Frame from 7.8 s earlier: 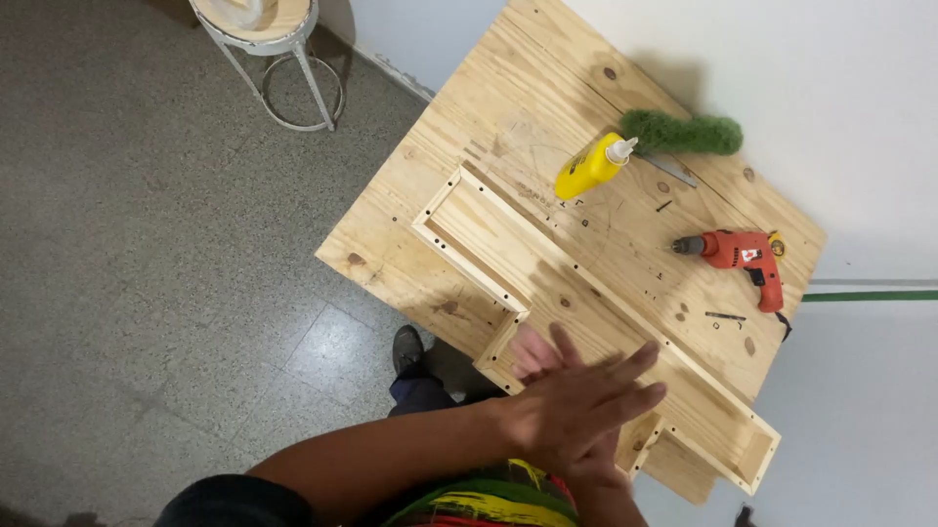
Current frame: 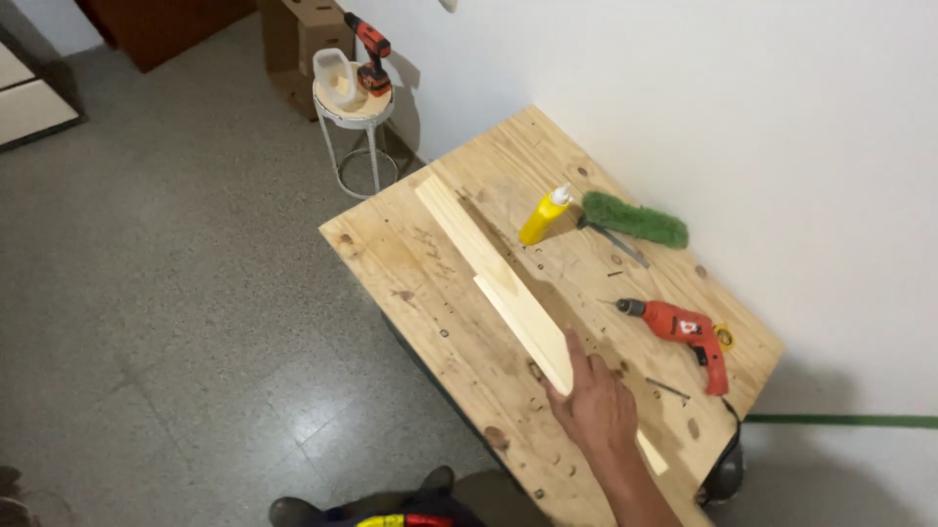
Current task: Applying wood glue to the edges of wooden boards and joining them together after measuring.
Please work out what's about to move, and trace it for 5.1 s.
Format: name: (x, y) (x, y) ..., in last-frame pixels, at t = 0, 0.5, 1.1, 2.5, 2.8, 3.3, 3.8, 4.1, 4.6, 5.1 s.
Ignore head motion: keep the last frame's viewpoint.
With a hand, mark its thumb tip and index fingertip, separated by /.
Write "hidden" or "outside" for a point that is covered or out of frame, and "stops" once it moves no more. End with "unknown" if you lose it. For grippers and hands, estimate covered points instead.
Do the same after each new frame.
T-shaped wooden box: (531, 325) (526, 376) (509, 353) (525, 385) stops
yellow tape measure: (723, 337) (723, 337) (723, 337) (697, 348) (704, 339) (615, 399) (584, 374) (650, 414) (656, 423) (661, 419)
right hand: (544, 383)/(566, 330) (557, 406)/(571, 344) (546, 340)/(554, 316) (706, 351)/(706, 354) (695, 336)/(700, 348) (618, 400)/(599, 394) (577, 367)/(562, 369) (635, 424)/(626, 428) (642, 424)/(639, 440) (652, 414)/(644, 428)

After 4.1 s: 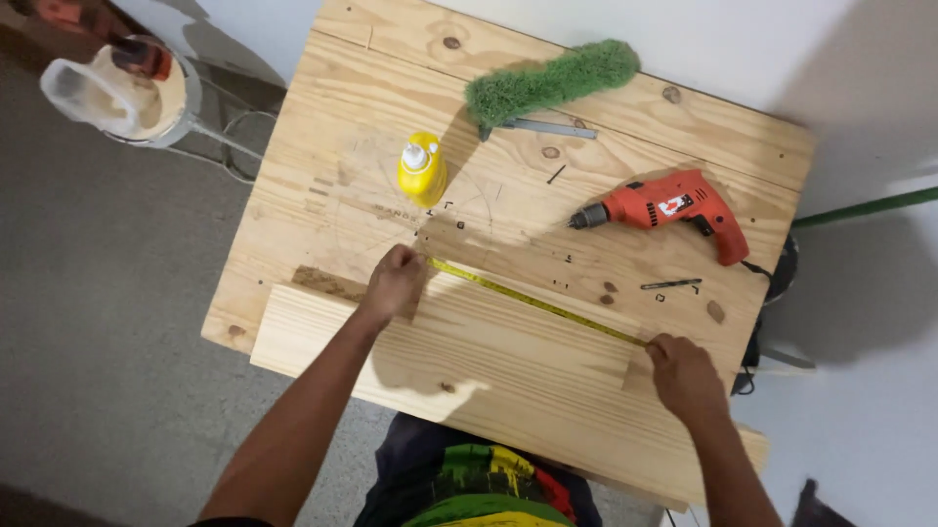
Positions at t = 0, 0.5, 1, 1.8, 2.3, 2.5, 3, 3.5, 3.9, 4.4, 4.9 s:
yellow tape measure: (660, 351) (675, 339) (679, 331) (680, 330) (672, 374) (668, 388) (663, 393) (662, 395) (654, 398) (524, 431) (523, 461)
left hand: (420, 261)/(422, 266) (432, 257)/(428, 254) (432, 255)/(427, 253) (437, 256)/(429, 256) (416, 298)/(413, 297) (417, 312)/(409, 309) (416, 312)/(407, 309) (414, 311)/(407, 308) (397, 302)/(393, 294) (227, 326)/(231, 324) (250, 345)/(252, 339)
right hand: (651, 347)/(645, 347) (662, 334)/(665, 349) (668, 326)/(667, 334) (669, 323)/(668, 327) (660, 374)/(660, 385) (654, 384)/(655, 396) (652, 391)/(653, 397) (649, 393)/(650, 398) (643, 399)/(647, 406) (520, 422)/(532, 439) (523, 446)/(534, 462)

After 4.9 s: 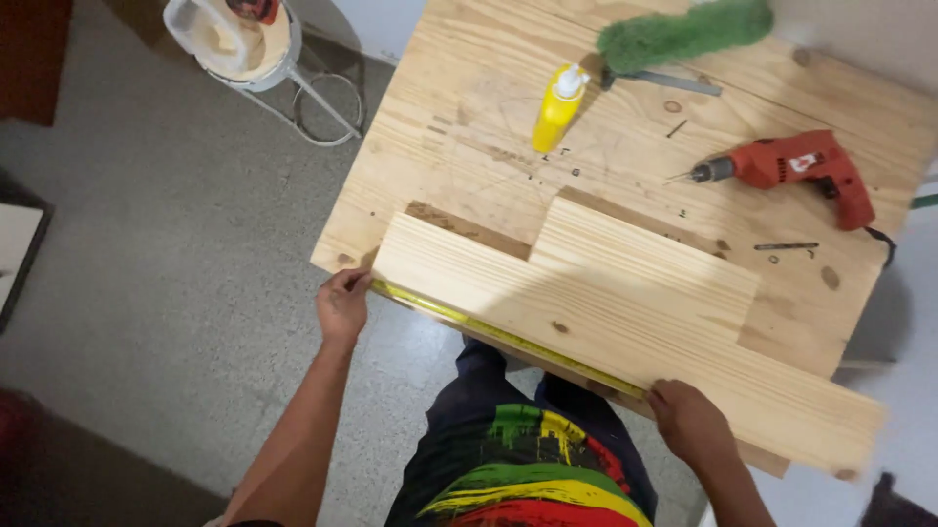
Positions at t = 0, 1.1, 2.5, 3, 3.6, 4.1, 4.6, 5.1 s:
yellow tape measure: (661, 398) (892, 484) hidden (891, 427) (900, 406) (880, 397) (850, 451) (890, 484)
left hand: (367, 276)/(367, 272) (461, 340)/(450, 320) (517, 281)/(507, 257) (391, 214)/(378, 218) (554, 283)/(566, 264) (580, 300)/(583, 274) (645, 342)/(650, 347) (784, 382)/(776, 378)
right hand: (646, 390)/(654, 408) (883, 474)/(887, 491) unknown

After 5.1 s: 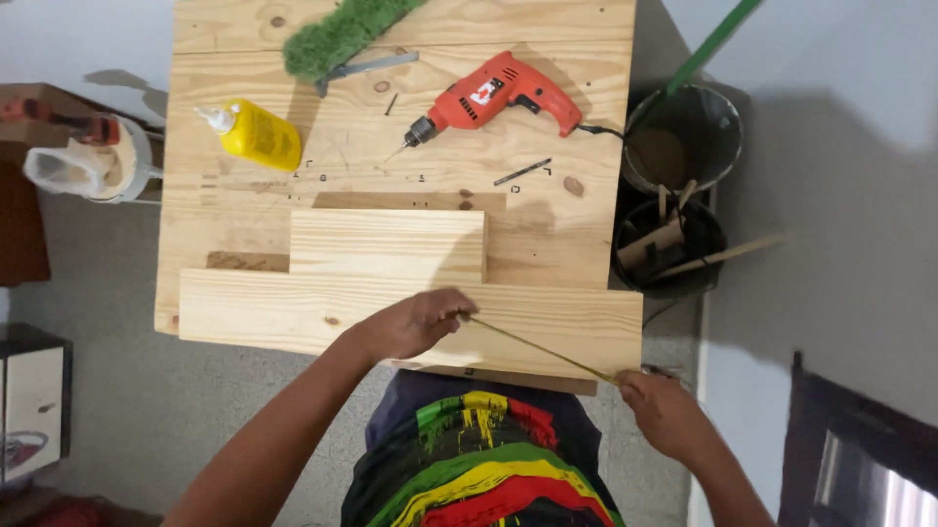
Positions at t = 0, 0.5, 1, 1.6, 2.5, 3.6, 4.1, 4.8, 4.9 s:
yellow tape measure: (630, 386) (473, 371) (460, 376) (475, 379) (469, 370) (468, 374) (460, 389) (306, 389) (283, 387)
left hand: (460, 317)/(475, 313) (472, 205)/(478, 204) (486, 203)/(484, 204) (490, 206)/(486, 205) (484, 201)/(483, 205) (483, 204)/(484, 206) (482, 208)/(471, 218) (306, 202)/(304, 198) (309, 208)/(306, 207)
right hand: (623, 384)/(628, 408) (477, 364)/(461, 384) (469, 362)/(453, 371) (479, 361)/(466, 374) (476, 361)/(462, 380) (474, 361)/(457, 387) (469, 365)/(452, 393) (326, 377)/(318, 390) (306, 371)/(295, 389)

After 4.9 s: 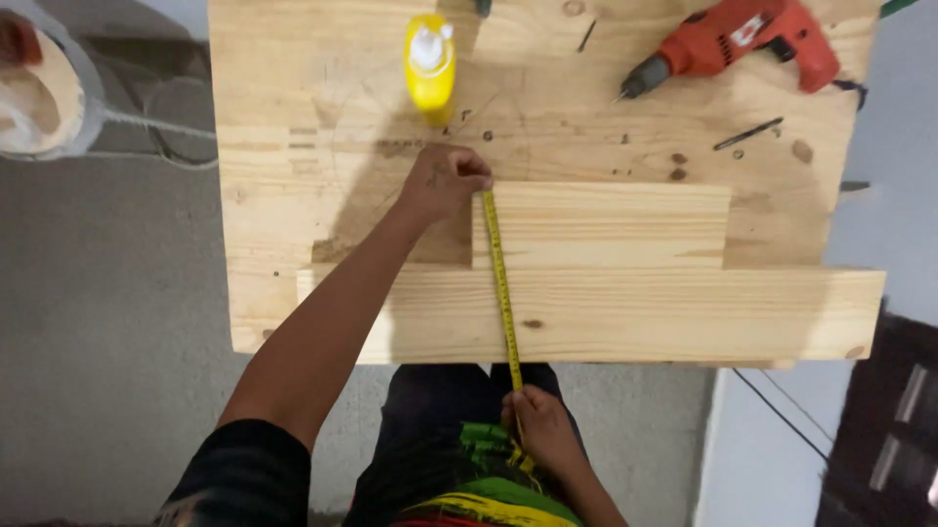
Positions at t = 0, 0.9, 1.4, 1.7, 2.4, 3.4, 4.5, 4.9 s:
T-shaped wooden box: (598, 285) (598, 285) (598, 285) (598, 285) (598, 285) (598, 285) (598, 285) (568, 276)
yellow tape measure: (519, 422) (442, 403) (447, 406) (450, 411) (451, 414) (446, 411) (762, 417) (816, 375)
left hand: (491, 181)/(487, 180) (474, 186)/(475, 183) (476, 187)/(476, 181) (477, 188)/(476, 185) (479, 191)/(477, 185) (481, 191)/(479, 184) (546, 356)/(554, 320) (576, 386)/(578, 349)
right hand: (517, 392)/(506, 415) (461, 368)/(453, 378) (470, 369)/(456, 381) (467, 370)/(453, 386) (469, 371)/(455, 388) (470, 372)/(456, 388) (779, 383)/(774, 376) (839, 336)/(828, 344)

